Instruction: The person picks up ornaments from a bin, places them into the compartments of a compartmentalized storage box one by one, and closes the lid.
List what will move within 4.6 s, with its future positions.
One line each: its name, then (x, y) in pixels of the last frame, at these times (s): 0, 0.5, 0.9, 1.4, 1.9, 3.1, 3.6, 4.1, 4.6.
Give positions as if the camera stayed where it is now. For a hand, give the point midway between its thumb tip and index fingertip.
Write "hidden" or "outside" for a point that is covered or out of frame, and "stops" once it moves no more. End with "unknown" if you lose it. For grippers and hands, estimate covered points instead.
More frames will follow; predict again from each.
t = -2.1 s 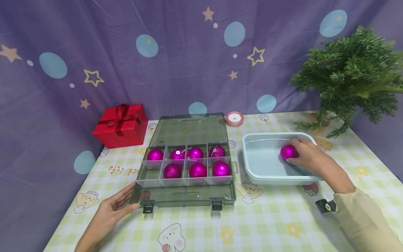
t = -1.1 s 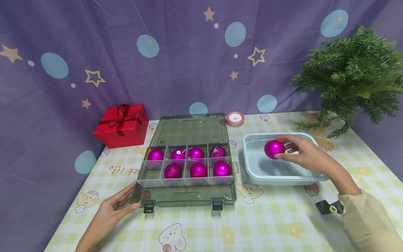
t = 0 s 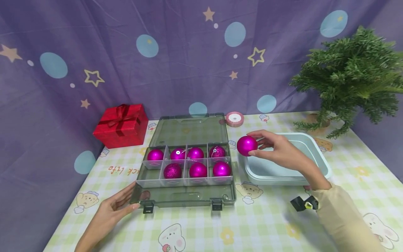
shiny magenta ball ornament: (247, 146) (231, 147) (218, 149) (202, 152) (186, 155) (155, 161) (151, 163) (153, 173) (153, 173)
right hand: (244, 145) (227, 147) (215, 149) (198, 152) (182, 154) (150, 161) (145, 162) (151, 158) (177, 139)

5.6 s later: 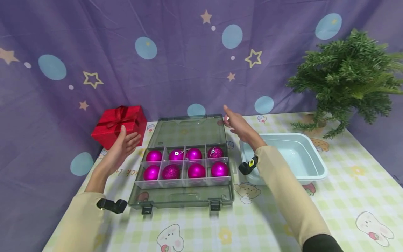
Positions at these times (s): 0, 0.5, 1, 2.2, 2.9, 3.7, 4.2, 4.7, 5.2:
translucent gray storage box lid: (188, 131) (188, 131) (189, 131) (187, 125) (184, 118) (180, 124) (177, 140) (179, 157) (181, 166)
left hand: (127, 130) (134, 127) (138, 128) (131, 122) (126, 119) (120, 128) (113, 144) (126, 164) (124, 174)
right hand: (222, 115) (221, 116) (216, 113) (214, 112) (218, 105) (223, 117) (227, 134) (226, 153) (222, 171)

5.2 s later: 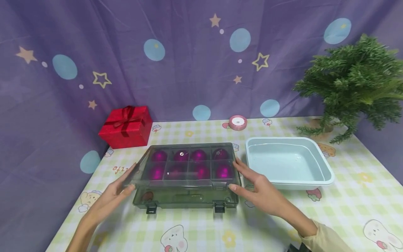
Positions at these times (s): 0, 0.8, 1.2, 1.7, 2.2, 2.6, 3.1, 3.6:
translucent gray storage box lid: (186, 167) (187, 174) stops
left hand: (130, 173) (137, 186) (138, 187) (138, 187) (140, 194) (141, 193) (142, 192) (139, 188)
right hand: (227, 173) (225, 186) (225, 188) (225, 189) (223, 194) (222, 191) stops

